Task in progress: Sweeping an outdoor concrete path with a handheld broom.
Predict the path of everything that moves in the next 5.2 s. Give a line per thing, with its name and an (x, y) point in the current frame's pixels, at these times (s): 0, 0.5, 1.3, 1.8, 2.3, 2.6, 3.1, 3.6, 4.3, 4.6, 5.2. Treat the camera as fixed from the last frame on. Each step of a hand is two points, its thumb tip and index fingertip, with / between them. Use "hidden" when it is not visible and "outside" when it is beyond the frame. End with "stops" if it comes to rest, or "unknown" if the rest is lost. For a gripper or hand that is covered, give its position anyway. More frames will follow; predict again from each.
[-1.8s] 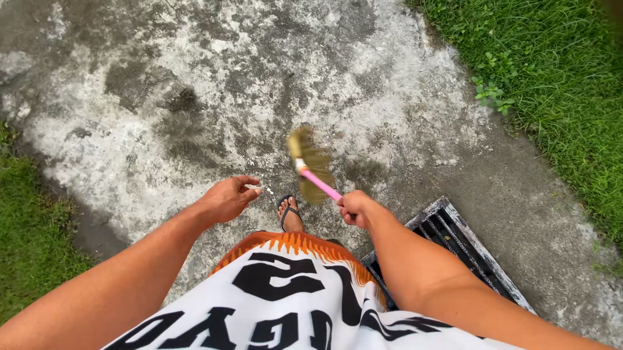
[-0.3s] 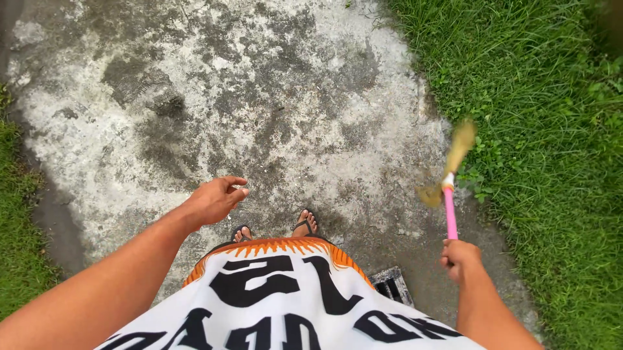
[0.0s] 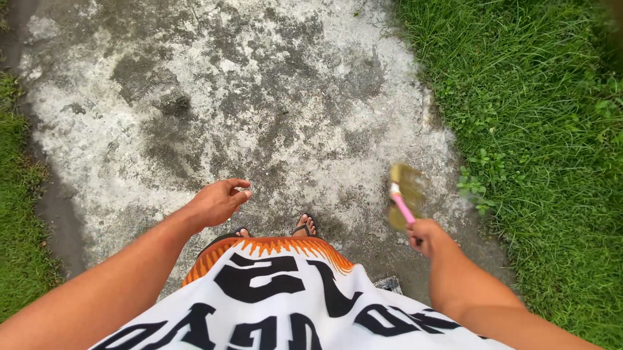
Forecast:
straw broom with pink handle: (397, 197) (360, 141) (230, 114) (291, 117) (140, 94) (314, 51) (230, 52) outside (208, 2) (242, 27) (94, 113)
left hand: (250, 194)/(247, 185) (242, 180)/(240, 173) (153, 136)/(159, 133) (105, 146)/(112, 146) (91, 134)/(99, 135) (113, 116)/(121, 118) (173, 46)/(174, 53) (178, 23)/(178, 33) (141, 102)/(143, 111) (122, 144)/(126, 152) (87, 187)/(94, 192)
right hand: (409, 226)/(409, 227) (402, 215)/(403, 203) (298, 157)/(298, 149) (292, 133)/(292, 128) (211, 120)/(215, 114) (330, 94)/(332, 95) (286, 66)/(286, 68) (370, 15)/(369, 12) (278, 7)/(279, 11) (244, 32)/(248, 28) (162, 89)/(165, 94)

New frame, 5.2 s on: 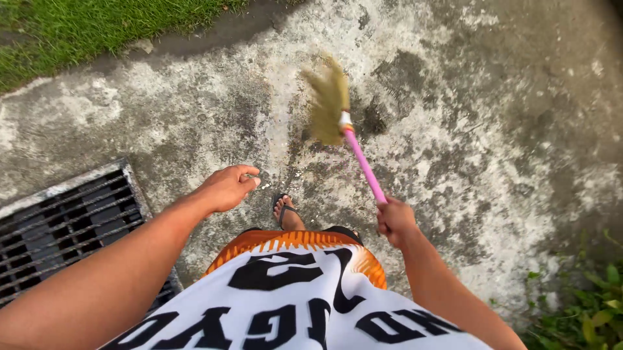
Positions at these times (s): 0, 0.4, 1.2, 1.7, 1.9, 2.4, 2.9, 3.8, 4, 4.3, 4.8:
straw broom with pink handle: (348, 130) (303, 155) (437, 111) (250, 40) (237, 134) outside (230, 43) (340, 7) outside outside (385, 101)
left hand: (259, 183)/(256, 174) (231, 187)/(229, 180) (282, 93)/(275, 97) (277, 80)/(269, 85) (256, 101)/(249, 107) (206, 142)/(203, 146) (185, 65)/(181, 75) outside outside outside outside
right hand: (379, 203)/(376, 201) (320, 171)/(319, 172) (438, 95)/(438, 97) (319, 72)/(316, 74) (299, 120)/(301, 123) (277, 29)/(279, 34) (274, 22)/(276, 26) (340, 9)/(342, 6) outside (350, 8)/(348, 15) (363, 86)/(365, 86)

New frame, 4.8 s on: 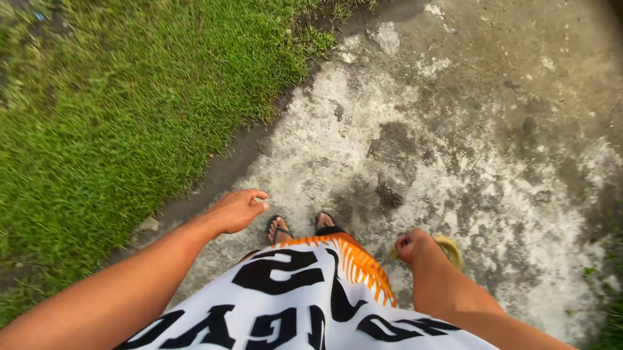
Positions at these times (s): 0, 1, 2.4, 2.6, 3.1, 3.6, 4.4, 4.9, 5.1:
straw broom with pink handle: (438, 248) (506, 340) (486, 156) (542, 199) outside outside outside outside outside
left hand: (266, 206)/(264, 197) (427, 209)/(414, 198) (520, 164)/(506, 159) (537, 168)/(524, 164) (573, 193)/(556, 186) outside outside outside outside
right hand: (406, 233)/(410, 236) (489, 331)/(490, 331) (487, 216)/(481, 216) (521, 267)/(521, 268) (519, 338)/(523, 341) outside (613, 315)/(602, 315) outside (622, 286)/(622, 287)

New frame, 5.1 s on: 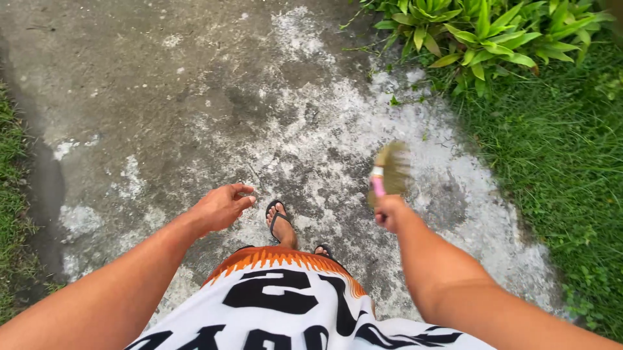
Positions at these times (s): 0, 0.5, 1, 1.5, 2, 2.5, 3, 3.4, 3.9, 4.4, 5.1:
straw broom with pink handle: (378, 179) (314, 127) (405, 124) (333, 28) (285, 88) (304, 26) (159, 153) (193, 84) (323, 62) (328, 69) (181, 73)
left hand: (254, 200)/(252, 192) (238, 159)/(239, 154) (251, 117)/(248, 119) (282, 60)/(274, 63) (254, 90)/(250, 96) (202, 129)/(204, 133) (155, 172)/(156, 173) (173, 115)/(179, 116) (216, 103)/(217, 105) (174, 125)/(177, 125) (83, 210)/(93, 206)
right hand: (376, 204)/(377, 201) (369, 192)/(372, 181) (404, 131)/(406, 137) (407, 63)/(400, 61) (328, 92)/(326, 92) (350, 51)/(354, 57) (227, 132)/(229, 136) (268, 99)/(279, 104) (385, 87)/(383, 87) (333, 93)/(332, 90) (249, 97)/(250, 97)

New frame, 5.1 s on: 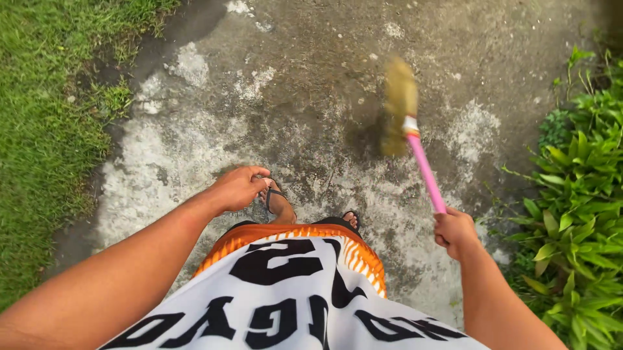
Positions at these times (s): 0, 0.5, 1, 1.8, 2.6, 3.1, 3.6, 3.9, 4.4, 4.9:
straw broom with pink handle: (412, 135) (253, 123) (158, 185) (150, 39) outside (340, 47) outside (395, 79) outside (488, 142)
left hand: (267, 182)/(268, 174) (204, 176)/(204, 170) (172, 163)/(176, 161) (154, 81)/(157, 90) outside outside outside outside outside outside
right hand: (435, 215)/(432, 210) (278, 151)/(278, 153) (238, 180)/(244, 183) (235, 28)/(230, 33) (379, 83)/(386, 80) (337, 49)/(343, 56) outside (359, 113)/(360, 114) (382, 33)/(379, 35) (455, 158)/(453, 156)

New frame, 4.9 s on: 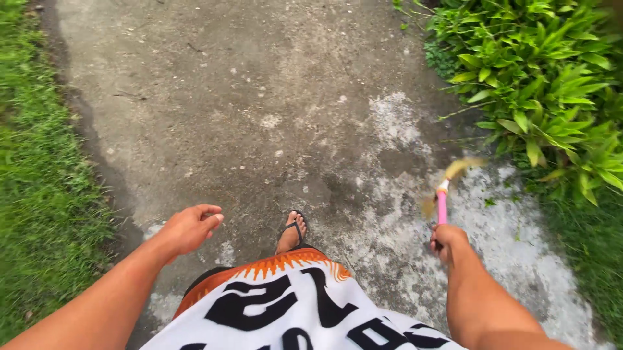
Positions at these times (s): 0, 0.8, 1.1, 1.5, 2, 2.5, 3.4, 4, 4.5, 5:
straw broom with pink handle: (442, 192) (349, 109) (290, 143) (162, 147) (438, 133) (330, 91) (332, 62) (463, 53) outside outside
left hand: (220, 216)/(217, 210) (161, 221)/(163, 216) (129, 228)/(133, 223) (137, 213)/(140, 210) (217, 136)/(214, 135) (304, 86)/(295, 89) (279, 71)/(272, 75) (291, 35)/(284, 42) outside/(334, 6) (329, 15)/(317, 27)
right hand: (435, 227)/(432, 227) (384, 171)/(379, 165) (300, 157)/(302, 158) (241, 171)/(238, 171) (436, 175)/(436, 177) (364, 121)/(364, 123) (359, 92)/(356, 93) (468, 86)/(465, 87) (407, 12)/(405, 17) outside

